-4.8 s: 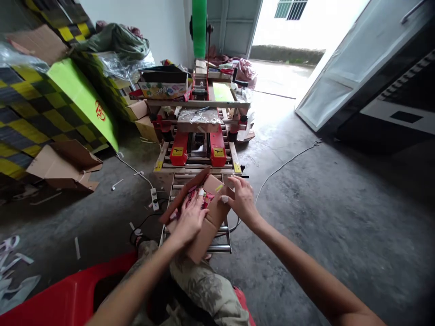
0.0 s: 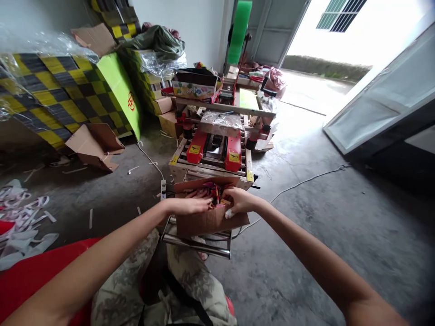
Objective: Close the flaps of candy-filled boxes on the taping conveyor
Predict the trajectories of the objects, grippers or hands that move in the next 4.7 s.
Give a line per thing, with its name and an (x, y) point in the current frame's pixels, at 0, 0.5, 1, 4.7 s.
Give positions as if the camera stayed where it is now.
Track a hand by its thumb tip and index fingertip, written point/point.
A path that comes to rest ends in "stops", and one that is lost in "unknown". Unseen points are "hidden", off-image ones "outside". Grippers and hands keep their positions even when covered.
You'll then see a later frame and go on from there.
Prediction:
cardboard box of candy: (209, 206) (211, 217) (211, 217) hidden
left hand: (207, 210)/(215, 201) (217, 227)/(205, 206) unknown
right hand: (227, 217)/(224, 200) (218, 218)/(216, 201) (212, 225)/(208, 206) (233, 231)/(237, 226)

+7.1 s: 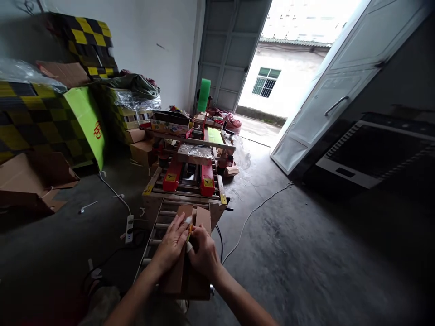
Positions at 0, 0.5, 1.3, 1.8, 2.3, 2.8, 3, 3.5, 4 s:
cardboard box of candy: (188, 252) (189, 246) (190, 249) (190, 245) (191, 229) (191, 179) (188, 179) hidden hidden
left hand: (186, 231)/(190, 219) (191, 235)/(195, 221) (192, 244)/(200, 234) (183, 233)/(185, 214) (189, 225)/(197, 214) (160, 229)/(159, 222) (136, 262)/(137, 257) outside unknown
right hand: (191, 244)/(191, 235) (208, 233)/(209, 223) (208, 232)/(217, 222) (192, 230)/(204, 210) (188, 278)/(188, 240) (190, 189)/(190, 174) (171, 209)/(171, 192) outside outside/(91, 310)

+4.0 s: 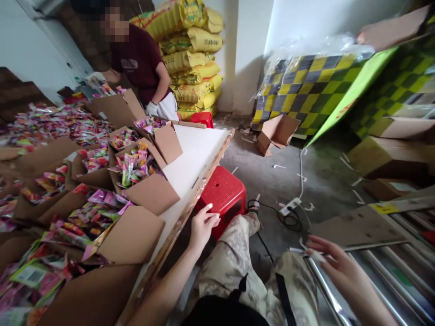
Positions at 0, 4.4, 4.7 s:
left hand: (213, 216)/(211, 207) (283, 280)/(280, 269) (380, 260)/(370, 229)

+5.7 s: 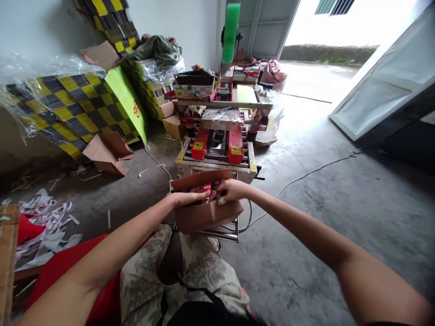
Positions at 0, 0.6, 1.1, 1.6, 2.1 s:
cardboard box of candy: (205, 201) (206, 205) (209, 209) (208, 204) (216, 194)
left hand: (210, 192)/(210, 187) (211, 198)/(197, 187) unknown
right hand: (220, 201)/(217, 196) (213, 196)/(212, 183) (203, 210)/(193, 200) (207, 200)/(210, 180) (219, 223)/(216, 194)

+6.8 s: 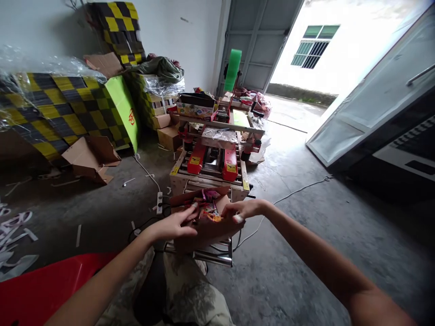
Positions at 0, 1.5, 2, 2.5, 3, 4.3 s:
cardboard box of candy: (204, 218) (199, 212) (200, 205) (211, 208) stops
left hand: (194, 233)/(198, 205) (208, 232)/(213, 210) (212, 224)/(208, 206) (206, 208)/(211, 195) (214, 197)/(216, 186) (210, 193)/(213, 184)
right hand: (231, 226)/(223, 220) (226, 201)/(221, 209) (230, 206)/(232, 194) (213, 210)/(217, 196) (218, 208)/(219, 193) (220, 198)/(216, 189)

